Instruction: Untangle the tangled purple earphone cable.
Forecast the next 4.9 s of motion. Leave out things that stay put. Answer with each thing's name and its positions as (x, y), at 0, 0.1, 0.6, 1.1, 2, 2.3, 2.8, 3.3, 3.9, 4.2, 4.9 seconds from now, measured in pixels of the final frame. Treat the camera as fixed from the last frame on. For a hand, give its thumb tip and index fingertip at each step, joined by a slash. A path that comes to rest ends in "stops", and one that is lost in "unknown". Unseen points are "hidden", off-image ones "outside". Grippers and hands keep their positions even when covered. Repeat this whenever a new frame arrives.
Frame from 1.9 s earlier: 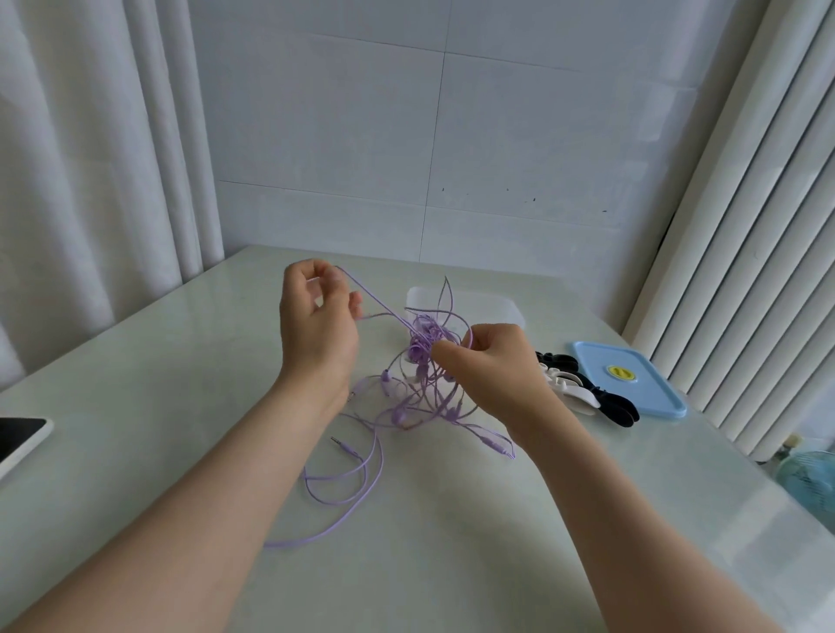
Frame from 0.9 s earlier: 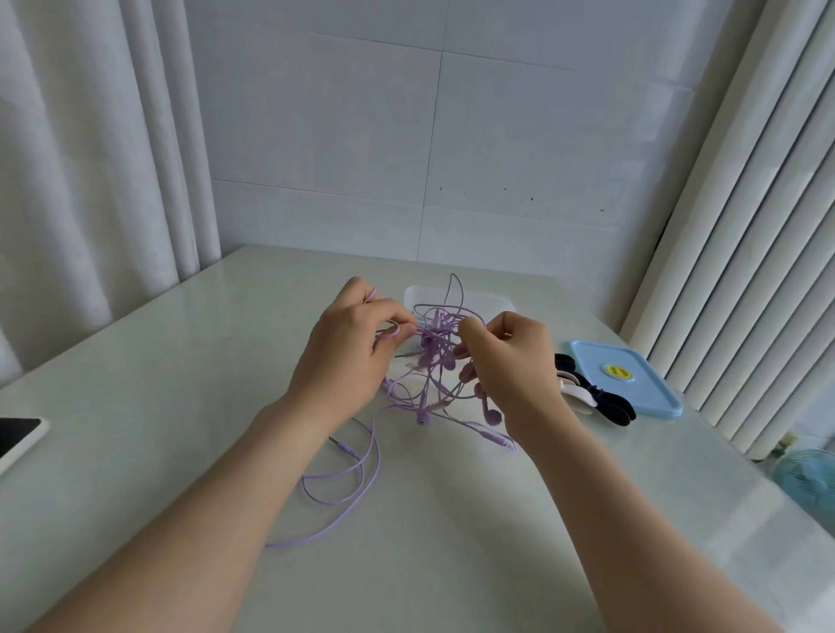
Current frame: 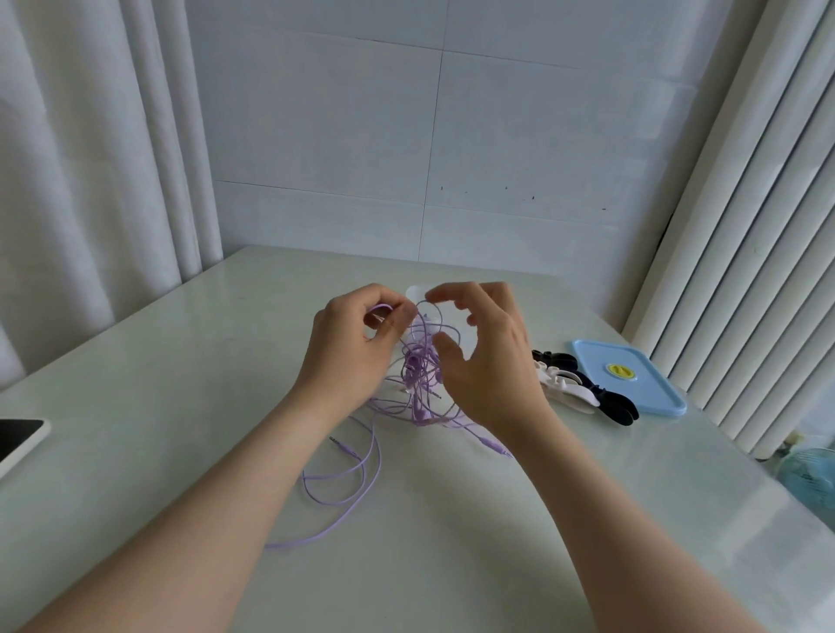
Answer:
tangled purple earphones: (417, 368) (415, 378) (426, 391) (411, 411) (432, 393) (433, 399) (442, 389) (434, 390) (427, 363) (430, 363) (435, 361)
left hand: (410, 306)/(412, 315) (417, 304)/(415, 311) (401, 353)/(404, 328) (346, 325)/(374, 301) (409, 341)/(434, 309) (419, 358)/(466, 352) (400, 355)/(421, 346) (435, 367)/(427, 374) (411, 330)/(425, 335) (416, 341)/(424, 330) (363, 289)/(386, 293)
right hand: (440, 340)/(428, 301) (422, 342)/(420, 325) (461, 295)/(464, 311) (407, 357)/(387, 362) (461, 346)/(450, 343) (456, 344)/(445, 351) (478, 373)/(472, 386) (457, 364)/(439, 363) (450, 333)/(437, 341) (442, 326)/(432, 332) (451, 331)/(449, 341)

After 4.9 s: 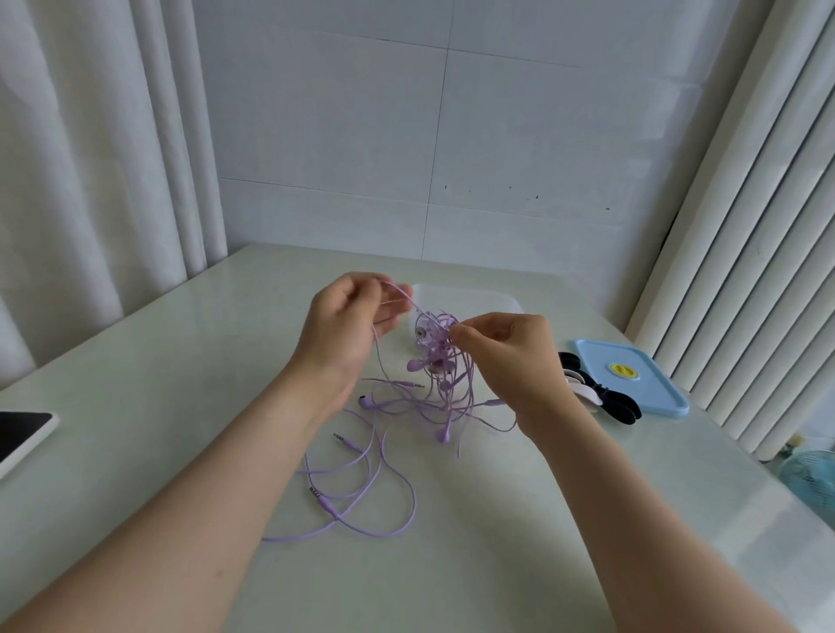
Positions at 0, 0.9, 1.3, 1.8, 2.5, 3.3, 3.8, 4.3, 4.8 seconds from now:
tangled purple earphones: (438, 359) (440, 351) (432, 361) (449, 347) (428, 361) (487, 316) (503, 324) (488, 321) (487, 321)
left hand: (368, 286)/(390, 291) (409, 316)/(413, 331) (354, 287)/(368, 306) (427, 334)/(422, 337) (341, 278)/(329, 284) (344, 314)/(333, 311) (393, 306)/(346, 353) (419, 370)/(418, 374) (447, 363)/(428, 382)
right hand: (455, 329)/(453, 339) (463, 317)/(460, 327) (457, 348)/(452, 354) (480, 314)/(479, 323) (456, 355)/(458, 361) (547, 310)/(528, 312) (556, 331)/(536, 321) (535, 329)/(515, 317) (537, 311)/(516, 313)

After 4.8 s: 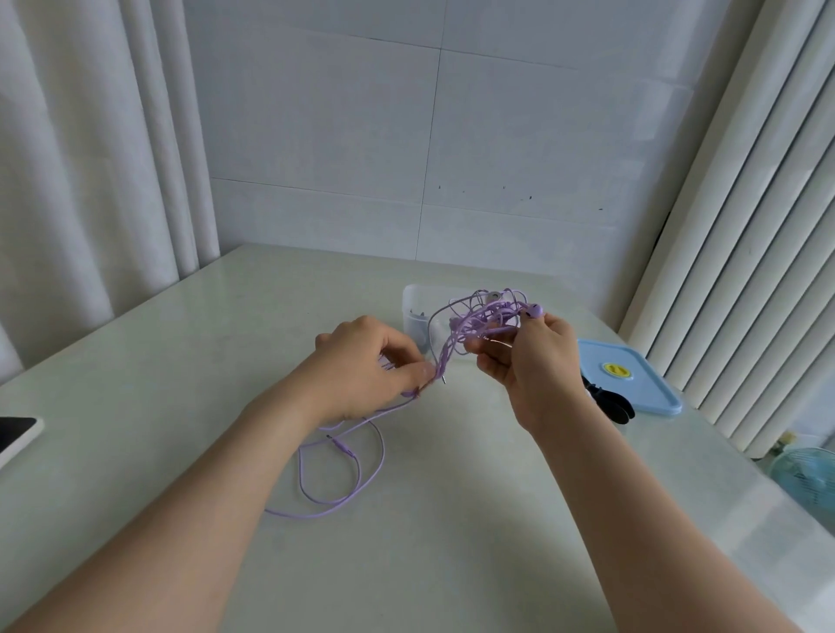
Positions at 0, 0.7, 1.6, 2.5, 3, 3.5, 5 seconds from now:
tangled purple earphones: (480, 321) (471, 341) (433, 316) (415, 343) (418, 360) (408, 368) (422, 375)
left hand: (440, 364)/(422, 383) (416, 368)/(427, 390) (362, 288)/(375, 306) (303, 282)/(319, 290) (319, 278)/(335, 289) (367, 273)/(382, 278) (423, 337)/(428, 328)
right hand: (530, 311)/(509, 314) (521, 318)/(498, 326) (470, 304)/(478, 287) (435, 331)/(457, 322) (460, 352)/(473, 368) (418, 351)/(437, 379) (463, 299)/(452, 316)

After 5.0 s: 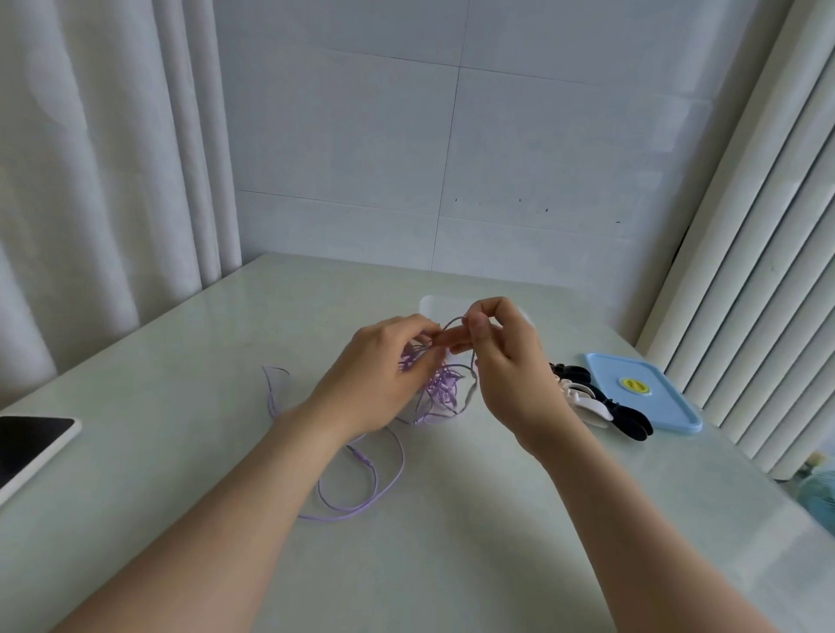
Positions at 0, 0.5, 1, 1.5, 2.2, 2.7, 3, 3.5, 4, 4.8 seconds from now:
tangled purple earphones: (438, 386) (400, 383) (415, 395) (412, 390) (414, 394) (413, 387) (417, 387) (404, 386) (406, 389) (388, 389)
left hand: (440, 349)/(445, 340) (358, 371)/(407, 354) (406, 356)/(425, 361) (387, 356)/(404, 365) (430, 426)/(438, 378) (424, 396)/(431, 379) (406, 363)/(424, 371) (416, 326)/(411, 372) (432, 343)/(424, 356) (412, 308)/(421, 318)
right hand: (480, 313)/(469, 328) (590, 318)/(595, 301) (472, 355)/(441, 338) (536, 291)/(521, 299) (535, 372)/(540, 385) (455, 368)/(440, 359) (432, 399)/(436, 388) (477, 369)/(466, 370) (470, 344)/(465, 346) (443, 337)/(451, 314)

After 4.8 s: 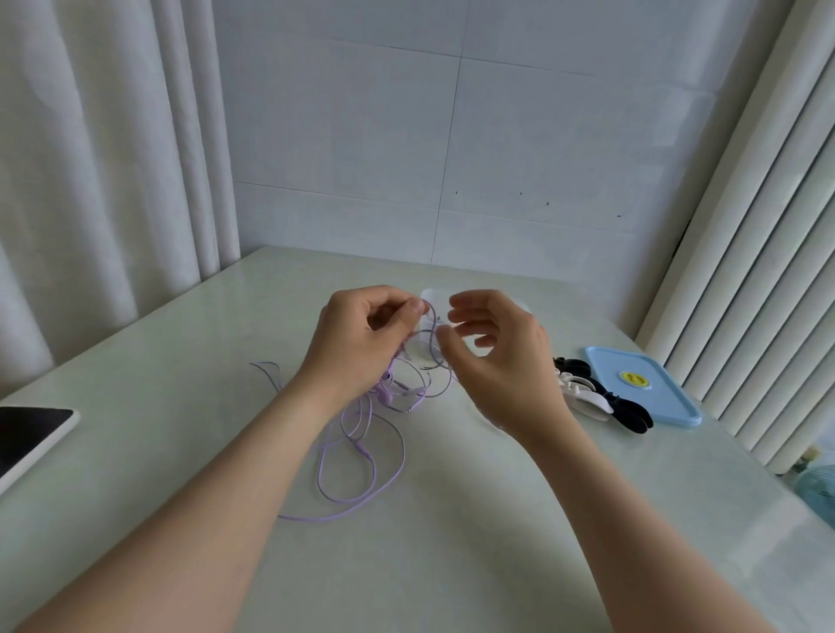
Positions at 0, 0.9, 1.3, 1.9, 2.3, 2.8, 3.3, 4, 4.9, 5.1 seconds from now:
tangled purple earphones: (389, 381) (400, 363) (383, 359) (375, 360) (377, 361) (375, 368) (410, 373) (407, 371) (420, 369) (421, 370)
left hand: (413, 300)/(423, 309) (375, 344)/(396, 330) (340, 351)/(376, 331) (340, 346)/(368, 333) (336, 352)/(367, 335) (339, 346)/(360, 322) (401, 369)/(409, 351) (393, 369)/(400, 333) (420, 336)/(426, 333) (421, 335)/(419, 321)
right hand: (445, 328)/(453, 306) (486, 306)/(470, 314) (503, 307)/(495, 299) (490, 332)/(479, 342) (517, 328)/(505, 327) (507, 354)/(510, 338) (429, 352)/(414, 345) (472, 364)/(439, 360) (436, 371)/(436, 355) (441, 352)/(442, 365)

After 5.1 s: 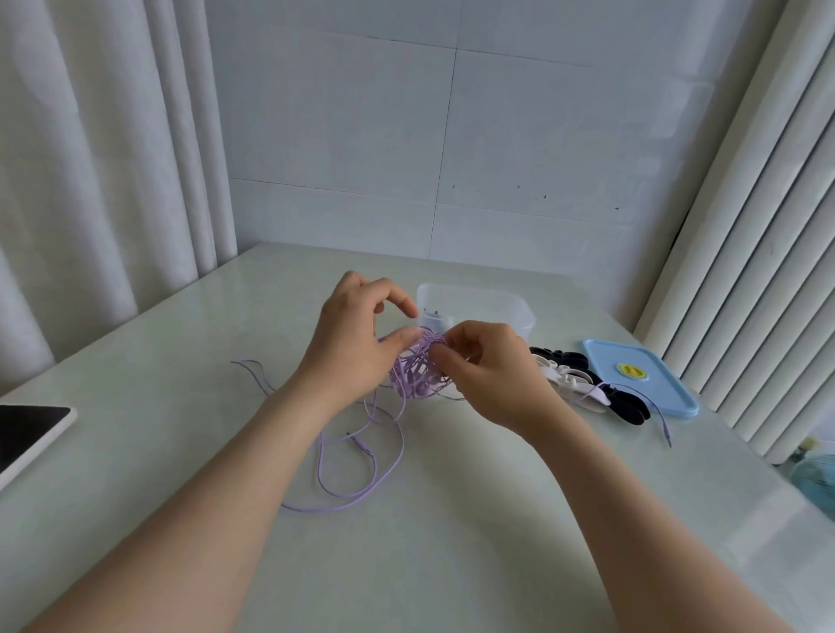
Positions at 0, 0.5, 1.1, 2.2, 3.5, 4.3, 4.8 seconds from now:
tangled purple earphones: (417, 364) (440, 347) (446, 350) (445, 348) (455, 366) (444, 367) (415, 371)
left hand: (418, 329)/(415, 315) (431, 367)/(414, 348) (441, 349)/(412, 337) (406, 315)/(410, 319) (444, 372)/(424, 362) (427, 314)/(428, 332) (400, 297)/(413, 312)
right hand: (437, 347)/(438, 359) (475, 341)/(479, 363) (477, 342)/(472, 351) (484, 351)/(470, 358) (503, 370)/(468, 342) (501, 365)/(459, 343) (429, 363)/(420, 357)

